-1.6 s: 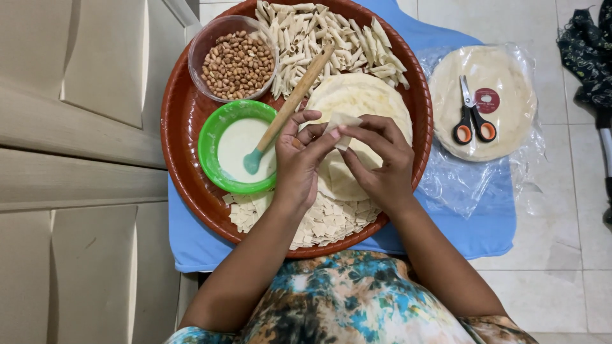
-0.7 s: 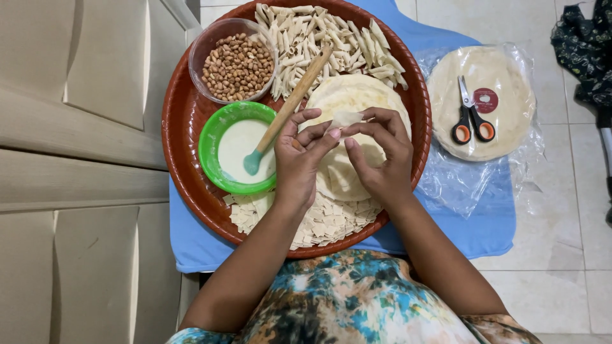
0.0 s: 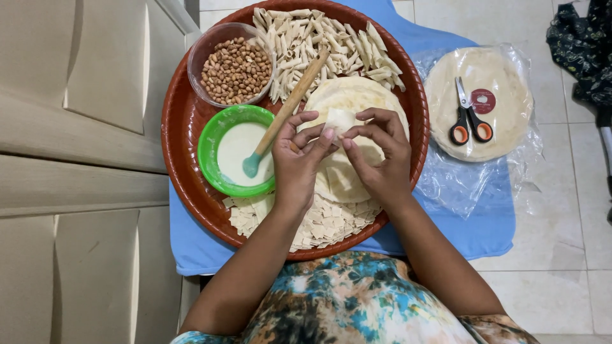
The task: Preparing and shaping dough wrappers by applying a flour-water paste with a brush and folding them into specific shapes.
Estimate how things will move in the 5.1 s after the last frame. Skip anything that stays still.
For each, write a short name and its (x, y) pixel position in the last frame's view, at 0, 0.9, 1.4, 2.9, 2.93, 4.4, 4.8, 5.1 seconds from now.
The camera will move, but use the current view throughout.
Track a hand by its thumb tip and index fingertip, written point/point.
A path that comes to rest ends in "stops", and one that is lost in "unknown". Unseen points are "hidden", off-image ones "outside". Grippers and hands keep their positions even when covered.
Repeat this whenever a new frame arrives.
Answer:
small dough wrapper piece: (339, 122) (341, 124) (338, 127) (336, 125) (336, 125) (341, 128) (337, 134) (334, 134)

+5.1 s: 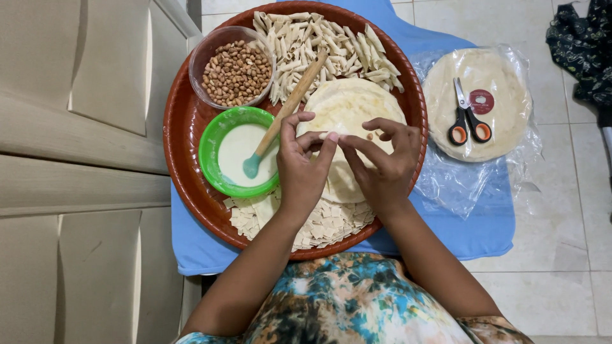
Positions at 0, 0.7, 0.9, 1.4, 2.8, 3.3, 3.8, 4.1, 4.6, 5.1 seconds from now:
left hand: (334, 138)/(313, 118) (325, 143)/(310, 114) (323, 147)/(308, 113) (331, 148)/(311, 115) (341, 137)/(312, 133) (341, 139)/(310, 132) (341, 139)/(308, 129) (340, 138)/(307, 127) (337, 139)/(312, 128) (346, 142)/(342, 142)

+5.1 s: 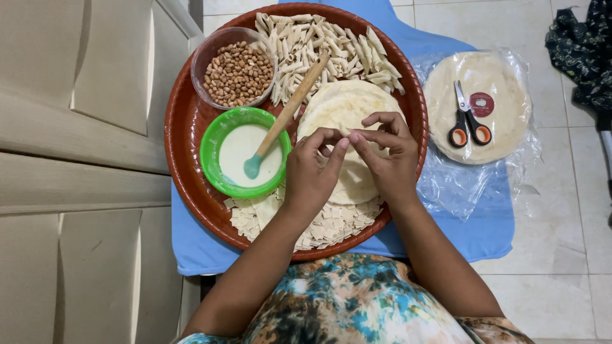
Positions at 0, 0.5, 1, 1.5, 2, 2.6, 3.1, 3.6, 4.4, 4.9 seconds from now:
small dough wrapper piece: (345, 132) (348, 133) (344, 132) (355, 125) (374, 121) (409, 113) (385, 66) hidden hidden hidden
left hand: (349, 141)/(344, 141) (345, 141)/(346, 140) (342, 141)/(340, 142) (339, 146)/(343, 139) (340, 154)/(344, 145) (340, 160)/(342, 148) (349, 182)/(341, 155) (329, 168)/(328, 153) (325, 152)/(320, 136) (333, 169)/(343, 145)
right hand: (349, 135)/(351, 128) (351, 134)/(355, 128) (347, 136)/(352, 130) (358, 130)/(361, 128) (453, 250)/(449, 296) (417, 113)/(433, 119) (392, 57)/(395, 61) (340, 144)/(341, 122) (353, 141)/(358, 110) (463, 136)/(478, 121)

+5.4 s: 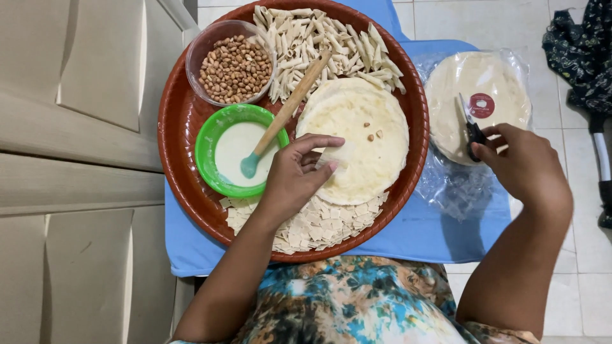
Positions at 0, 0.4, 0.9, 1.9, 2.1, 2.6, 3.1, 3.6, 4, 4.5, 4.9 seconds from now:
black and orange scissors: (472, 130) (419, 182) (384, 182) (378, 179) (379, 179) (483, 123) stops
small dough wrapper piece: (337, 157) (333, 159) (336, 161) (337, 165) (338, 166) (346, 158) (336, 156) (341, 154) (338, 146) (342, 145) (344, 146)
left hand: (335, 170)/(341, 144) (340, 172)/(343, 146) (342, 175)/(346, 148) (345, 176)/(350, 153) (346, 179)/(352, 155) (337, 165)/(344, 151) (332, 165)/(339, 149) (334, 156)/(334, 152) (331, 150)/(331, 146) (334, 151)/(335, 155) (340, 156)/(338, 148)
right hand: (478, 151)/(488, 143) (427, 216)/(421, 187) (399, 215)/(396, 203) (390, 204)/(379, 196) (393, 206)/(384, 199) (479, 146)/(504, 126) (427, 128)/(423, 117) (383, 145)/(378, 135) (360, 151)/(358, 145) (351, 149)/(345, 148) (352, 146)/(347, 147)

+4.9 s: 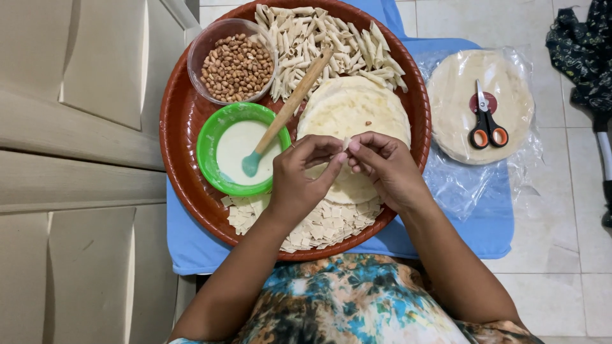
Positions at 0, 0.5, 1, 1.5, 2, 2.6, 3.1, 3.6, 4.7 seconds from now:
small dough wrapper piece: (345, 145) (341, 159) (336, 152) (325, 140) (331, 145) (335, 141) (338, 141) (338, 143) (330, 137)
left hand: (342, 155)/(339, 147) (334, 153)/(332, 138) (330, 147)/(326, 138) (316, 138)/(316, 138) (331, 150)/(326, 141) (330, 149)/(330, 133) (331, 153)/(332, 136) (332, 153)/(334, 138) (328, 144)/(314, 124)
right hand: (353, 145)/(348, 147) (359, 157)/(357, 158) (373, 151)/(372, 153) (371, 165)/(361, 163) (369, 142)/(367, 130) (347, 143)/(352, 130) (340, 150)/(350, 131) (342, 153)/(355, 128) (344, 146)/(337, 146)

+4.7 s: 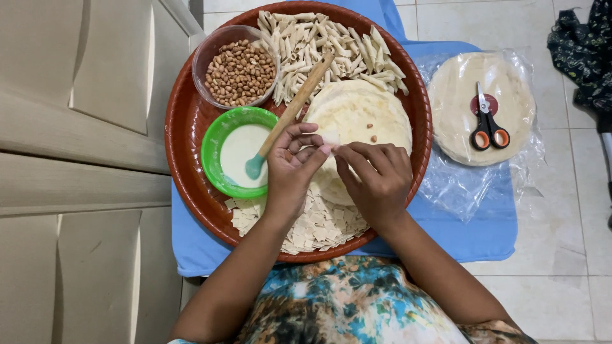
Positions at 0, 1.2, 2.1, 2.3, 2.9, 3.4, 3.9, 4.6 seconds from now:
small dough wrapper piece: (330, 140) (332, 149) stops
left hand: (329, 146)/(315, 127) (336, 154)/(312, 123) (331, 153)/(306, 119) (332, 152)/(306, 119) (333, 154)/(305, 119) (329, 154)/(298, 119) (330, 155)/(294, 114) (332, 157)/(293, 110)

